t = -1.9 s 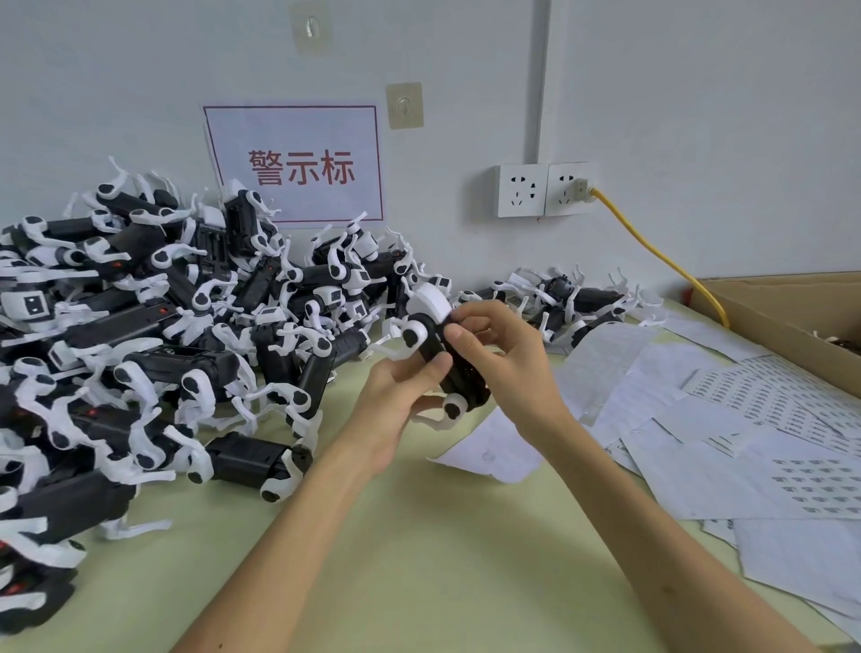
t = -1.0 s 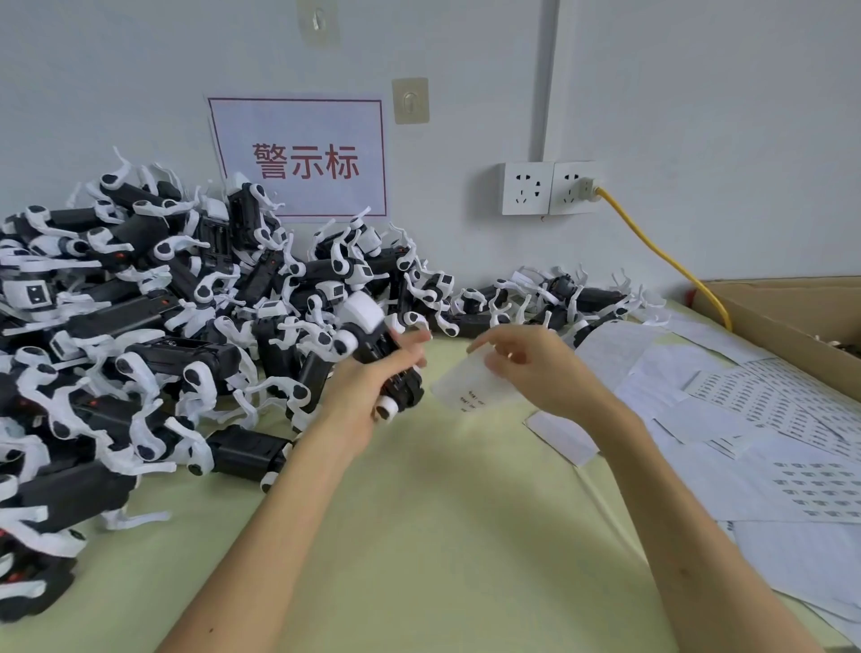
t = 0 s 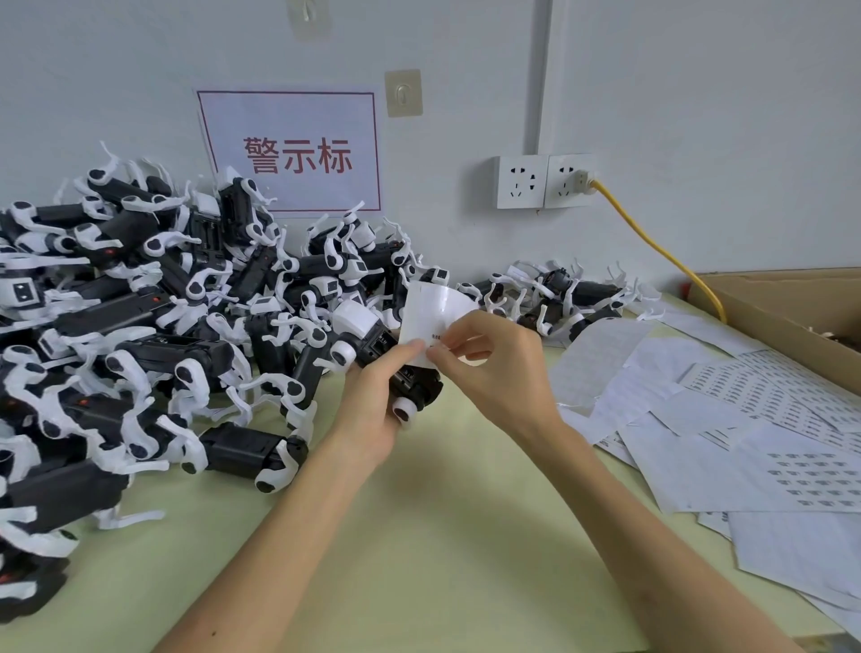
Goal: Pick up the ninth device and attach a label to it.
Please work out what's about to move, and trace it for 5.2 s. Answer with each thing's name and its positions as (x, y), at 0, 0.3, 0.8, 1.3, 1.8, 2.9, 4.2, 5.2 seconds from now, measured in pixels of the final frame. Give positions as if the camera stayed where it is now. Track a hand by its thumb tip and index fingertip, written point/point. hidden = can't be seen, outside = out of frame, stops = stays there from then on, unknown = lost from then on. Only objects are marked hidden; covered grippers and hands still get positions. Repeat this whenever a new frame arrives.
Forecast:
black and white robot dog device: (386, 361) (390, 359) (393, 359) (389, 362) (397, 366) (343, 362) (391, 356) (391, 355)
white label backing sheet: (433, 320) (424, 318) (427, 327) (423, 327) (430, 323) (432, 389) (452, 435) (452, 435)
small sticker label: hidden hidden hidden (442, 346) (448, 332) (457, 321) (452, 323) (444, 334)
left hand: (426, 343)/(421, 346) (421, 344)/(425, 343) (434, 358)/(426, 349) (429, 351)/(435, 346) (432, 353)/(452, 342) (378, 338)/(378, 353) (417, 328)/(440, 327) (425, 337)/(442, 336)
right hand: (432, 349)/(444, 347) (436, 341)/(443, 348) (450, 352)/(445, 364) (461, 340)/(447, 348) (461, 324)/(454, 333) (473, 321)/(461, 315) (477, 309)/(454, 324) (448, 335)/(457, 341)

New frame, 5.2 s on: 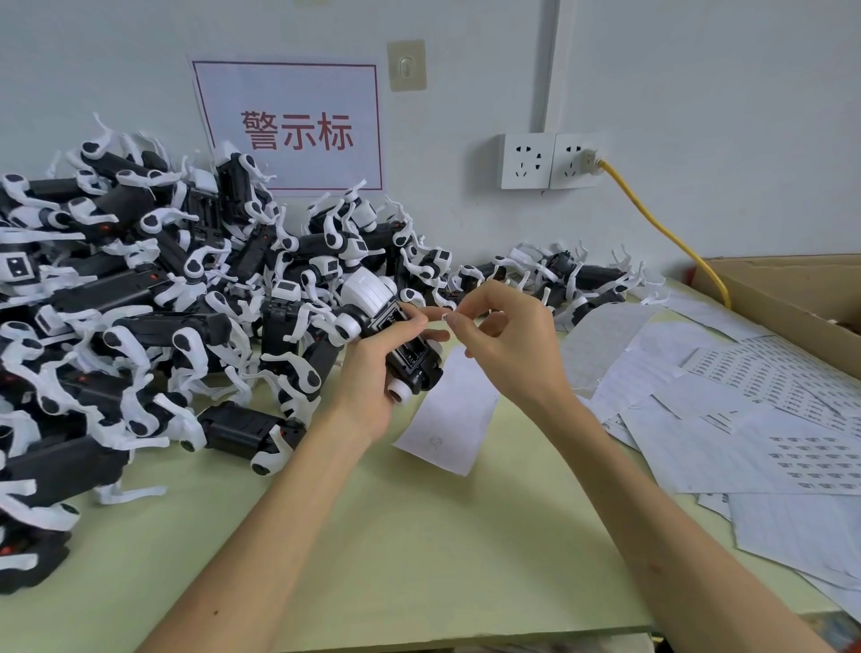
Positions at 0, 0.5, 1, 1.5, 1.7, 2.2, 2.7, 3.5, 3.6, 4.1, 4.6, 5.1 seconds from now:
black and white robot dog device: (393, 334) (377, 327) (400, 297) (471, 300) (443, 339) (406, 343) (410, 344) (429, 332) (430, 333) (414, 323) (417, 345) (423, 348)
small sticker label: (447, 314) (451, 310) hidden hidden hidden (481, 326) hidden hidden hidden hidden (437, 328) (438, 323)
left hand: (427, 316)/(444, 316) (404, 292)/(414, 319) (437, 303)/(447, 300) (434, 345)/(453, 351) (437, 305)/(483, 337) (441, 328)/(439, 321) (444, 340)/(435, 334) (462, 351)/(442, 332) (461, 353)/(443, 325) (451, 325)/(438, 319) (392, 282)/(448, 313) (407, 290)/(456, 319)
right hand: (451, 315)/(460, 321) (434, 323)/(449, 310) (432, 321)/(479, 257) (510, 265)/(504, 263) (468, 299)/(472, 264) (512, 265)/(487, 326) (479, 288)/(458, 326) (468, 321)/(464, 322) (468, 322)/(462, 325) (464, 312)/(463, 320) (440, 325)/(439, 331) (440, 317)/(441, 333)

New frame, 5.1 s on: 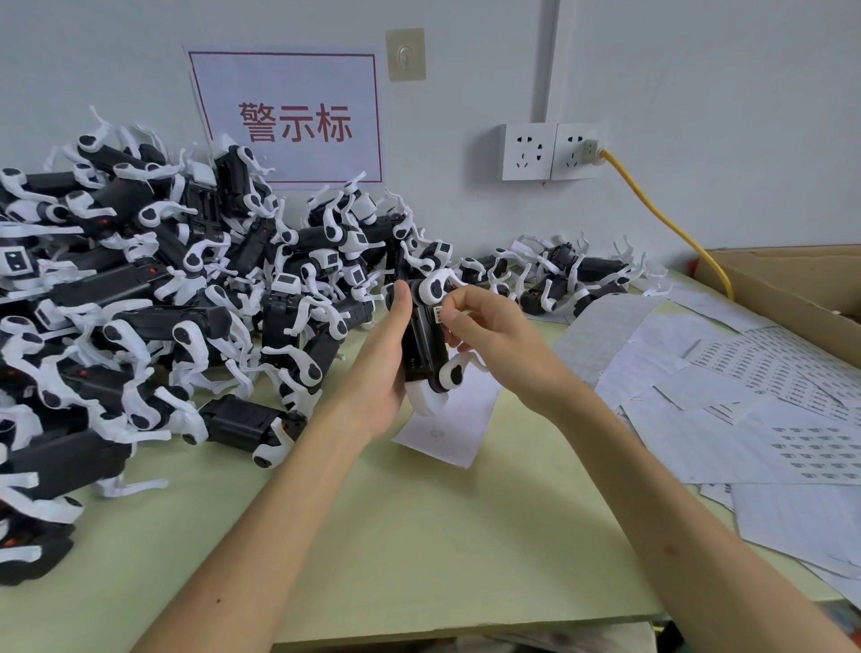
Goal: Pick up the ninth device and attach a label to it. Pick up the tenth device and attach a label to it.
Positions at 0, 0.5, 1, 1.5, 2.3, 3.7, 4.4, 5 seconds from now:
black and white robot dog device: (424, 341) (425, 341) (424, 342) (427, 346) (425, 351) (433, 383) hidden hidden
small sticker label: (439, 315) (437, 313) (436, 314) (431, 316) hidden (458, 367) hidden hidden
left hand: (408, 282)/(457, 311) (411, 284)/(458, 310) (412, 284)/(453, 305) (407, 279)/(469, 306) (413, 278)/(468, 321) (413, 298)/(488, 370) (334, 303)/(332, 304) (339, 326)/(328, 311)
right hand: (441, 309)/(442, 325) (439, 307)/(443, 325) (438, 307)/(441, 323) (433, 313)/(446, 326) (428, 321)/(459, 331) (474, 376)/(447, 345) (605, 235)/(572, 234) (474, 305)/(459, 317)

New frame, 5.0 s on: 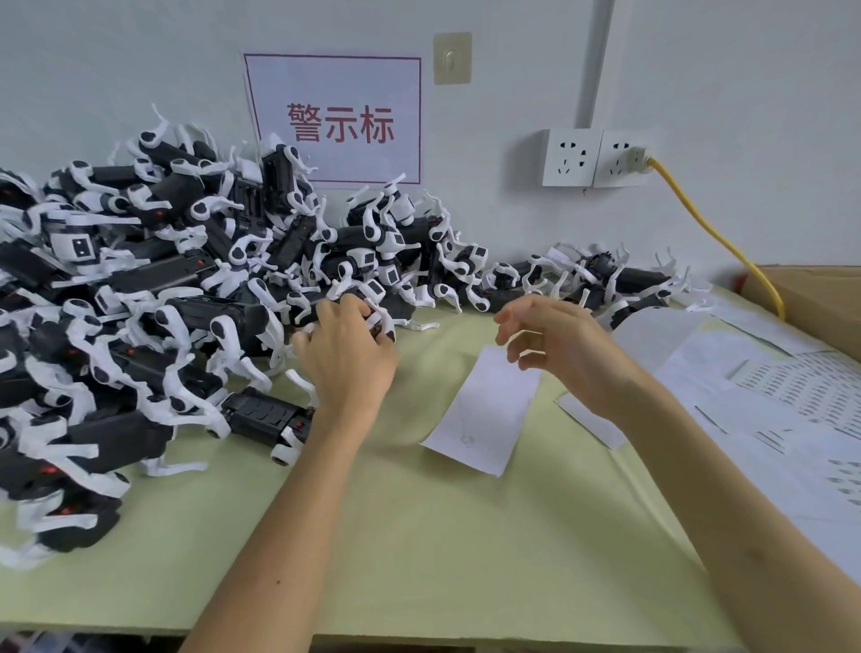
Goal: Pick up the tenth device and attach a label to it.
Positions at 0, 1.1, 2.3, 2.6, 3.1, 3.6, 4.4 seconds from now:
black and white robot dog device: (336, 323) (408, 290) (626, 265) (588, 277) (486, 318) (485, 324) (460, 319)
black and white robot dog device: (356, 340) (356, 340) (486, 410) (430, 354) (405, 325) stops
left hand: (374, 326)/(364, 310) (372, 291)/(381, 282) (526, 427)/(531, 384) (434, 356)/(425, 296) (465, 302)/(492, 321) (476, 320)/(501, 324) (438, 302)/(491, 316)
right hand: (514, 312)/(497, 323) (485, 338)/(477, 316) (595, 262)/(588, 265) (563, 278)/(556, 289) (498, 310)/(482, 327) (490, 313)/(490, 314) (480, 327)/(467, 297)

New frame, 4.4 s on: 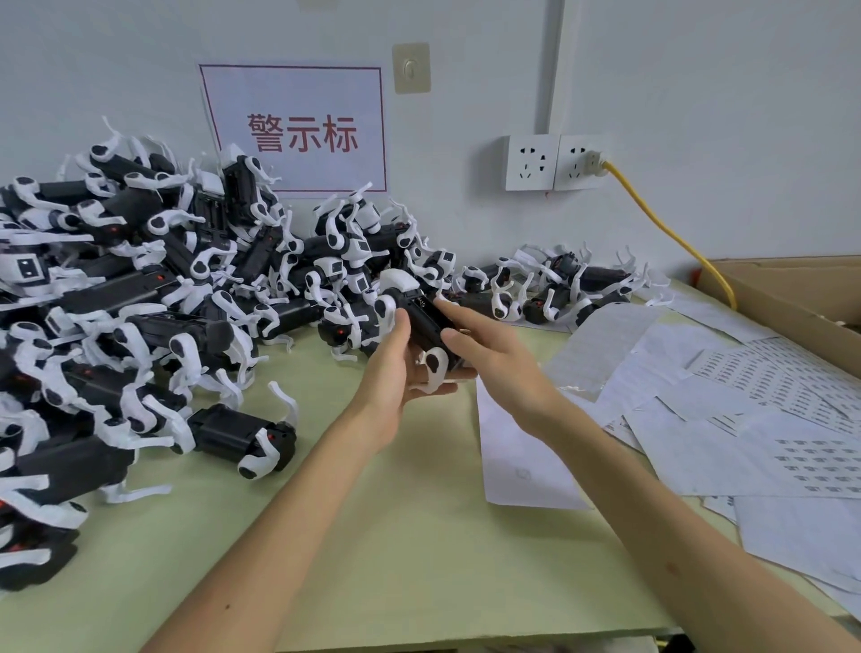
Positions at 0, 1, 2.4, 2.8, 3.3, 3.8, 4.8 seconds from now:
black and white robot dog device: (424, 324) (401, 327) (413, 331) (391, 331) (402, 333) (404, 327) (413, 328)
white label backing sheet: (527, 451) (501, 273) (457, 317) (448, 328) (454, 335) (444, 313) (450, 301)
left hand: (403, 308)/(457, 320) (427, 306)/(440, 325) (460, 340)/(466, 328) (434, 328)/(436, 323) (436, 321)/(450, 317) (440, 326)/(453, 320) (454, 333)/(459, 318)
right hand: (446, 331)/(433, 302) (560, 273)/(569, 273) (467, 325)/(460, 293) (450, 328)/(441, 303) (456, 321)/(446, 307) (463, 321)/(458, 310) (467, 323)/(476, 321)

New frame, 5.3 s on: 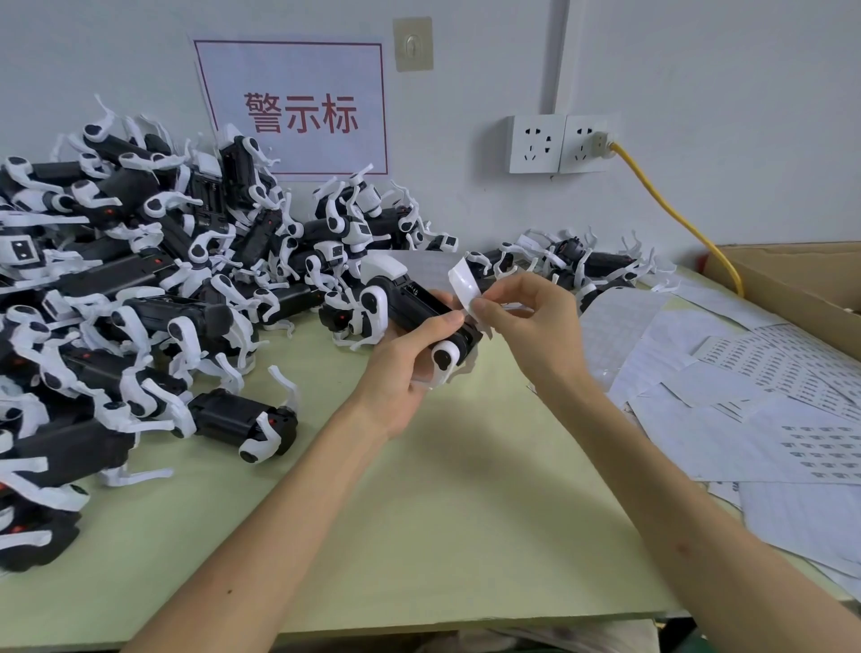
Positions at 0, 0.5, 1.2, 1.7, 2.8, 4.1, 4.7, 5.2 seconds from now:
black and white robot dog device: (420, 311) (435, 319) (403, 306) (414, 305) (397, 303) (426, 303) (454, 319) (457, 323)
white label backing sheet: (451, 279) (488, 364) (484, 370) stops
small sticker label: (472, 311) (488, 281) (480, 282) (488, 286) hidden (492, 280) (478, 299) (476, 302)
left hand: (464, 317)/(461, 303) (475, 324)/(472, 310) (442, 290)/(466, 287) (460, 304)/(462, 293) (383, 268)/(433, 291) (413, 286)/(457, 297) (449, 304)/(462, 307) (462, 309)/(464, 306)
right hand: (478, 304)/(485, 305) (494, 296)/(497, 289) (498, 287)/(490, 289) (497, 289)/(485, 282) (426, 334)/(459, 272) (492, 280)/(492, 282) (481, 293)/(476, 306) (479, 298)/(477, 309)

